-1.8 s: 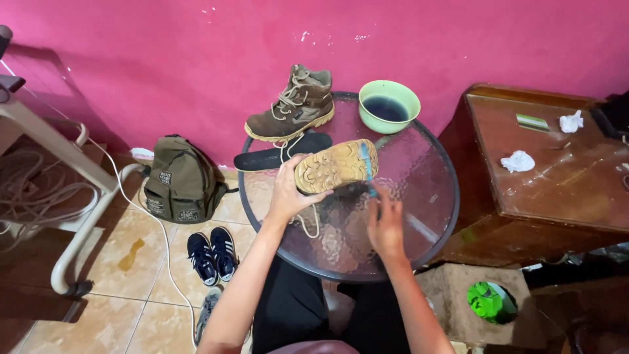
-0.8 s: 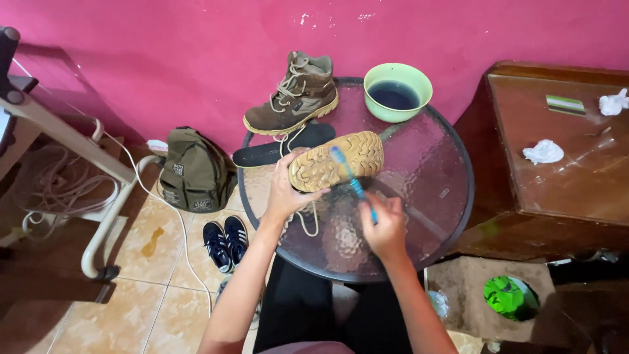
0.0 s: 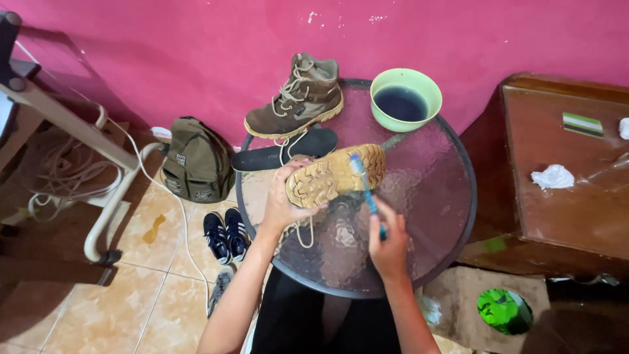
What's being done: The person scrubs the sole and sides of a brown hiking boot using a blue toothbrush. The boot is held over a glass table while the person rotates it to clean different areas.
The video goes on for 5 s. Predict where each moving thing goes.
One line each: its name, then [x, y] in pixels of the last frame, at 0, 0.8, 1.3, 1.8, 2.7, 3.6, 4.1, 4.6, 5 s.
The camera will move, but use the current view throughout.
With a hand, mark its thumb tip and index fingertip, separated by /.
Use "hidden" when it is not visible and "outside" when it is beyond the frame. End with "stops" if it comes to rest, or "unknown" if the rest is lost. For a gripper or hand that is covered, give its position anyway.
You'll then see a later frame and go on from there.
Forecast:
blue toothbrush: [368, 193] [364, 196] [349, 195] [347, 195] [376, 196] [374, 197] [377, 200] stops
left hand: [334, 203]/[303, 168] [324, 208]/[296, 171] [326, 209]/[297, 169] [323, 210]/[295, 171] stops
right hand: [374, 219]/[374, 200] [364, 217]/[367, 201] [357, 222]/[355, 204] [357, 223]/[354, 203] [370, 219]/[375, 202] [367, 220]/[375, 200] [374, 222]/[380, 205] [371, 222]/[377, 205] [369, 225]/[376, 207]

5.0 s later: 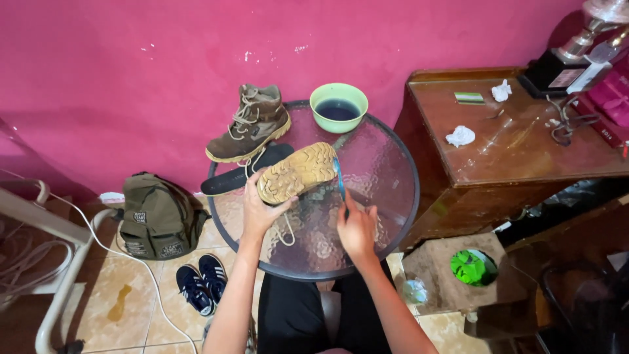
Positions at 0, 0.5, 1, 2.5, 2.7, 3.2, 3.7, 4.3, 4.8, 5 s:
blue toothbrush: [341, 185] [334, 182] [339, 173] [339, 176] [319, 190] [335, 192] [335, 184] [331, 192] [326, 204] [332, 202]
left hand: [295, 199]/[262, 170] [298, 199]/[265, 169] [300, 201]/[268, 172] [298, 201]/[268, 171] [302, 204]/[272, 171] [300, 204]/[308, 185] [288, 208]/[302, 199] [301, 198]/[266, 168] stops
right hand: [339, 207]/[341, 191] [336, 208]/[339, 189] [337, 194]/[341, 175] [343, 199]/[344, 184] [330, 217]/[326, 199] [335, 218]/[326, 201] [348, 213]/[343, 196] [346, 215]/[340, 200] [343, 224]/[335, 210] [345, 224]/[337, 211]

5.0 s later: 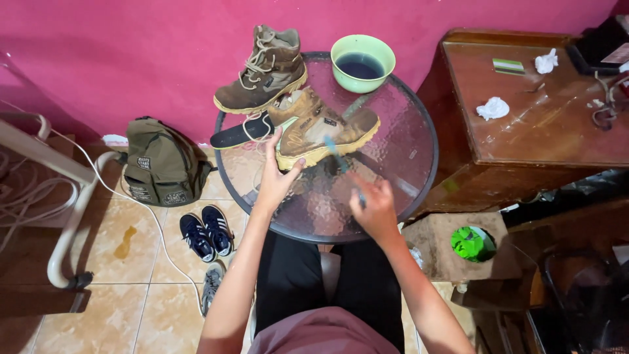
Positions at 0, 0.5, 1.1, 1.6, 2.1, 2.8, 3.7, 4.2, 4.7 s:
brown hiking boot: [320, 128] [322, 133] [318, 130] [318, 129] [319, 132] [316, 133] [308, 133] [305, 131] [311, 132]
blue toothbrush: [344, 167] [364, 161] [360, 162] [369, 162] [371, 159] [321, 178] [320, 159] [315, 168] [311, 178]
left hand: [305, 160]/[280, 125] [310, 165]/[287, 127] [303, 159]/[278, 124] [302, 160]/[277, 125] [314, 168]/[278, 124] [315, 172]/[278, 124] [310, 173]/[270, 132] [308, 169]/[266, 130] [310, 174]/[268, 130]
right hand: [354, 191]/[348, 177] [371, 186]/[369, 170] [366, 187]/[363, 171] [373, 185]/[373, 170] [376, 181]/[376, 164] [330, 199]/[325, 185] [329, 173]/[316, 159] [335, 188]/[325, 173] [321, 201]/[313, 185]

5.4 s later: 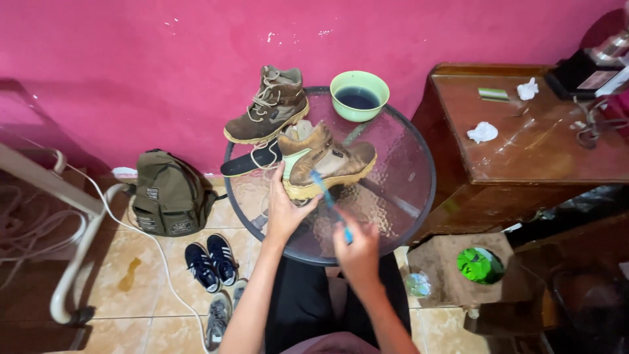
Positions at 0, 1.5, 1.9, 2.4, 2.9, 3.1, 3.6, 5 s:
blue toothbrush: [331, 204] [372, 187] [379, 177] [372, 188] [366, 197] [388, 185] [364, 180] [369, 175]
left hand: [321, 198]/[282, 161] [303, 187]/[267, 153] [307, 186]/[273, 154] [304, 185]/[268, 153] [304, 185]/[268, 154] [305, 185]/[269, 155] [310, 182]/[272, 153] [322, 198]/[303, 164]
right hand: [338, 226]/[335, 211] [377, 207]/[377, 194] [381, 195]/[382, 183] [377, 209]/[379, 196] [373, 212]/[370, 200] [392, 204]/[392, 190] [364, 205]/[365, 190] [374, 190]/[372, 174]

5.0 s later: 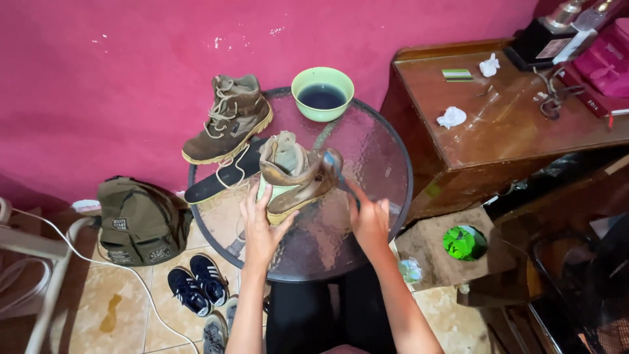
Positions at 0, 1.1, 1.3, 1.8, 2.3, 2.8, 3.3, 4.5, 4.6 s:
blue toothbrush: [343, 182] [341, 173] [343, 191] [344, 176] [336, 157] [344, 162] [345, 166] [338, 185] [328, 192]
left hand: [296, 215]/[270, 184] [297, 215]/[270, 186] [296, 215]/[268, 186] [296, 214]/[269, 186] [298, 213]/[270, 185] [298, 214]/[271, 186] [298, 214]/[270, 186] [292, 210]/[250, 184] [290, 209]/[248, 183]
right hand: [350, 197]/[346, 180] [347, 190]/[342, 175] [352, 213]/[346, 195] [353, 193]/[350, 181] [340, 174]/[335, 160] [347, 181]/[346, 165] [343, 182]/[344, 168] [341, 206]/[342, 189] [332, 217]/[333, 204]

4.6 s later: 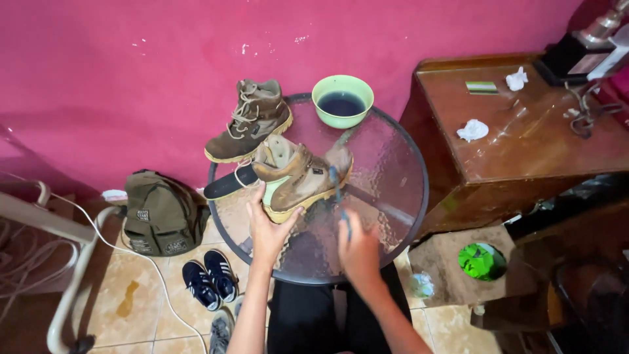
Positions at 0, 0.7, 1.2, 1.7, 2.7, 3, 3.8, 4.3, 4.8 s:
brown hiking boot: [300, 175] [291, 177] [297, 179] [288, 177] [286, 181] [288, 180] [303, 188] stops
blue toothbrush: [340, 199] [309, 192] [325, 190] [293, 218] [323, 203] [321, 210] [337, 206] [322, 223] [315, 223]
left hand: [302, 213]/[262, 184] [296, 207]/[251, 180] [300, 216]/[262, 185] [291, 207]/[249, 178] [291, 214]/[248, 179] [294, 213]/[251, 179] [292, 202]/[262, 181] [287, 196]/[288, 198] [287, 210]/[290, 216]
right hand: [342, 224]/[344, 211] [311, 213]/[311, 197] [325, 212]/[327, 194] [306, 239]/[302, 227] [339, 221]/[335, 207] [338, 230]/[331, 215] [342, 229]/[341, 211] [325, 247]/[324, 226] [324, 243]/[316, 227]

